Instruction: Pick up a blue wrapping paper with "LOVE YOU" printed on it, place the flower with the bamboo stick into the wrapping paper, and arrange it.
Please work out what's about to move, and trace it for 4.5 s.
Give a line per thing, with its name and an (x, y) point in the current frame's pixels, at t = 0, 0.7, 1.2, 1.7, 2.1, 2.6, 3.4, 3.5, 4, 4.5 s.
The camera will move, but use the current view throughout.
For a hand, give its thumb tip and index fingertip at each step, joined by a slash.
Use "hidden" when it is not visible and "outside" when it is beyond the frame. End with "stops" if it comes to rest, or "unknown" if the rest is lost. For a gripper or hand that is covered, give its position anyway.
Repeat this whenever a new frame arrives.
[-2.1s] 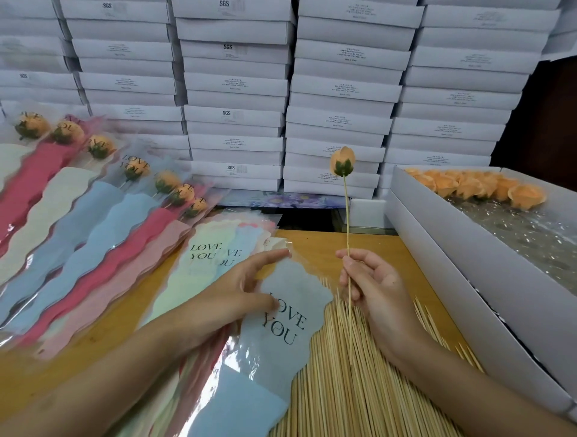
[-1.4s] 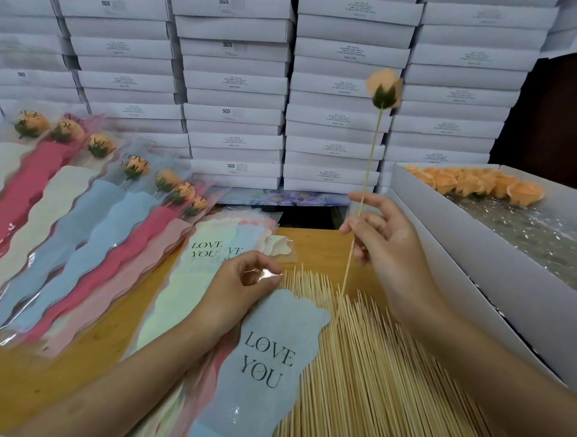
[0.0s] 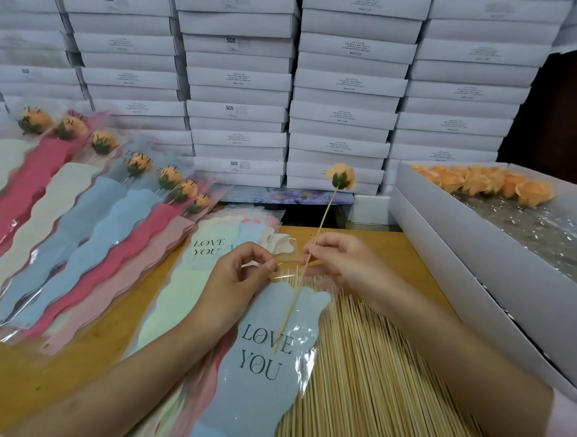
blue LOVE YOU wrapping sleeve: (252, 378) (260, 361) (263, 373) (260, 375) (263, 375) (262, 374) (254, 379) (254, 378) (251, 371) (249, 372)
orange flower on a bamboo stem: (339, 184) (370, 158) (375, 168) (364, 180) (342, 196) (332, 211) (347, 230) (340, 234) (323, 240) (318, 253)
left hand: (274, 260)/(274, 268) (294, 291)/(302, 277) (301, 306)/(308, 291) (300, 307)/(309, 293) (300, 304)/(298, 296) (299, 304)/(305, 290) (299, 308)/(300, 305) (301, 309)/(301, 301) (294, 296)/(301, 288) (295, 294)/(300, 270)
right hand: (306, 246)/(300, 251) (316, 234)/(316, 218) (351, 203)/(368, 178) (347, 213)/(344, 193) (333, 223)/(316, 220) (322, 227)/(305, 242) (353, 215)/(355, 208) (347, 218)/(348, 213) (331, 224)/(332, 220) (320, 232)/(322, 231)

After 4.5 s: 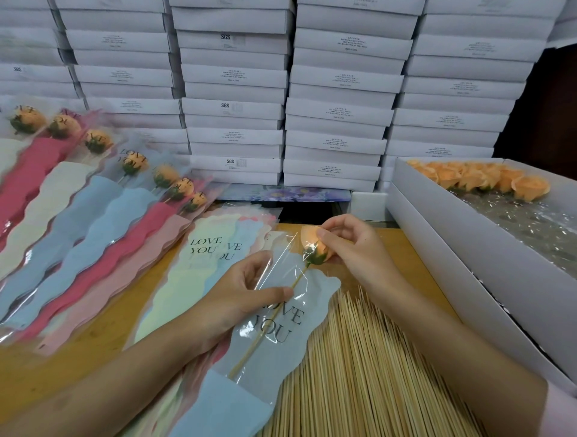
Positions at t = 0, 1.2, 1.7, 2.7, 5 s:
blue LOVE YOU wrapping sleeve: (247, 369) (234, 365) (231, 366) (226, 365) hidden
orange flower on a bamboo stem: (316, 250) (291, 272) (283, 286) (270, 310) hidden
left hand: (292, 291)/(297, 267) (270, 263)/(291, 276) (268, 265)/(288, 277) (288, 286)/(299, 264) unknown
right hand: (317, 229)/(319, 228) (290, 255)/(299, 249) (288, 269)/(311, 266) (295, 252)/(314, 259) unknown

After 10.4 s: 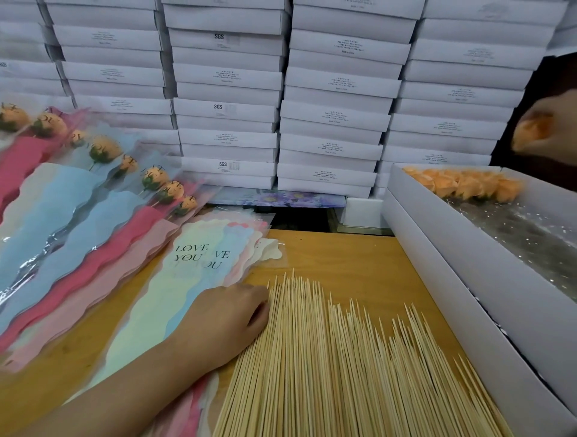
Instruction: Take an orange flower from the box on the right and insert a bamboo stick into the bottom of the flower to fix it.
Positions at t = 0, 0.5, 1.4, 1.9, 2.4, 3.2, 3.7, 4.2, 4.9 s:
orange flower head: hidden (356, 242) (291, 280) (260, 257) (260, 257) (261, 255) (257, 250) stops
bamboo stick: hidden hidden hidden hidden hidden (317, 343) (334, 355) (324, 367) (321, 369)

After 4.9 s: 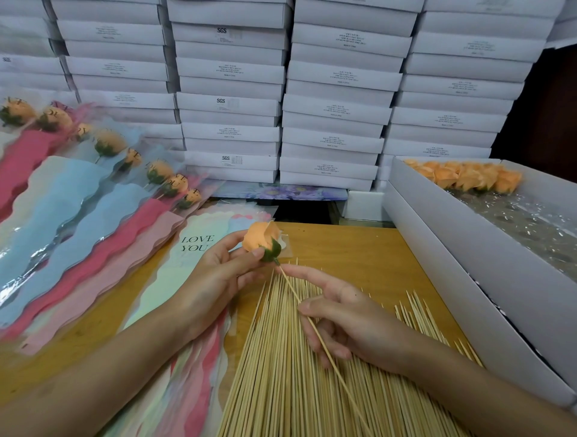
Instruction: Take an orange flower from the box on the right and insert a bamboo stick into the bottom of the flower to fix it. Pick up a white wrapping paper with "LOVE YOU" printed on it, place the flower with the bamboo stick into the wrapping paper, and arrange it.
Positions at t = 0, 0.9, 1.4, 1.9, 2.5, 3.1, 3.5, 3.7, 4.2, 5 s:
orange flower head: (262, 241) (265, 241) (248, 206) (295, 192) (296, 193) (324, 191) (346, 184) (347, 184) (362, 164) (430, 49)
bamboo stick: (326, 350) (334, 348) (325, 325) (327, 306) (325, 308) (338, 300) (338, 292) (344, 297) (351, 278) (352, 198)
white LOVE YOU wrapping sleeve: (159, 293) (159, 293) (159, 293) (144, 326) (133, 321) (157, 321) (236, 356) (271, 374) (259, 387) (235, 405)
left hand: (261, 252)/(267, 234) (264, 249)/(270, 240) (219, 219)/(225, 202) (198, 254)/(187, 235) (182, 254)/(172, 227) (196, 247)/(210, 230) (254, 254)/(265, 242) (279, 280)/(277, 279) (274, 317)/(291, 259) (273, 268)/(278, 260)
right hand: (294, 306)/(273, 265) (294, 298)/(274, 264) (302, 292)/(274, 295) (313, 273)/(292, 270) (313, 274)/(291, 271) (329, 257)/(310, 245) (334, 257)/(320, 239) (340, 252)/(327, 234) (344, 254)/(329, 237) (350, 192)/(337, 172)

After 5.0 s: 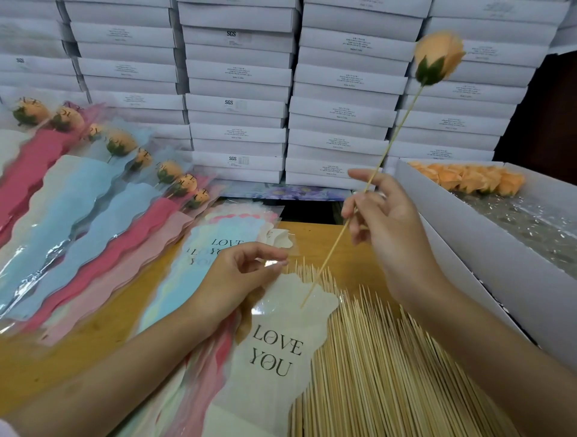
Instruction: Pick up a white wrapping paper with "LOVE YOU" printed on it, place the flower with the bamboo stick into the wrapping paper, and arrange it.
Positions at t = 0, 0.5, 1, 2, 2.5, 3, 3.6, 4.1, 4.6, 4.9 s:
orange flower head: (438, 57) (466, 56) (454, 100) (332, 181) (355, 159) (381, 171) (335, 196) (323, 215) (322, 216) (326, 219)
bamboo stick: (361, 198) (370, 179) (362, 196) (289, 283) (302, 261) (310, 270) (286, 302) (281, 308) (278, 308) (278, 314)
white LOVE YOU wrapping sleeve: (257, 389) (260, 390) (259, 389) (252, 385) (257, 369) (260, 379) stops
left hand: (282, 266)/(287, 258) (278, 266)/(275, 267) (278, 263)/(280, 268) (272, 252)/(273, 258) (292, 282)/(300, 273) (296, 294)/(289, 299) (295, 291)/(303, 281) (295, 284)/(305, 273) (291, 283)/(303, 272) (294, 288)/(307, 283)
right hand: (359, 192)/(346, 173) (367, 186)/(356, 167) (366, 196)/(358, 177) (295, 247)/(294, 253) (307, 236)/(307, 219) (358, 198)/(365, 182) (334, 215)/(313, 213) (325, 218)/(301, 243) (334, 206)/(334, 186) (331, 216)/(327, 204)

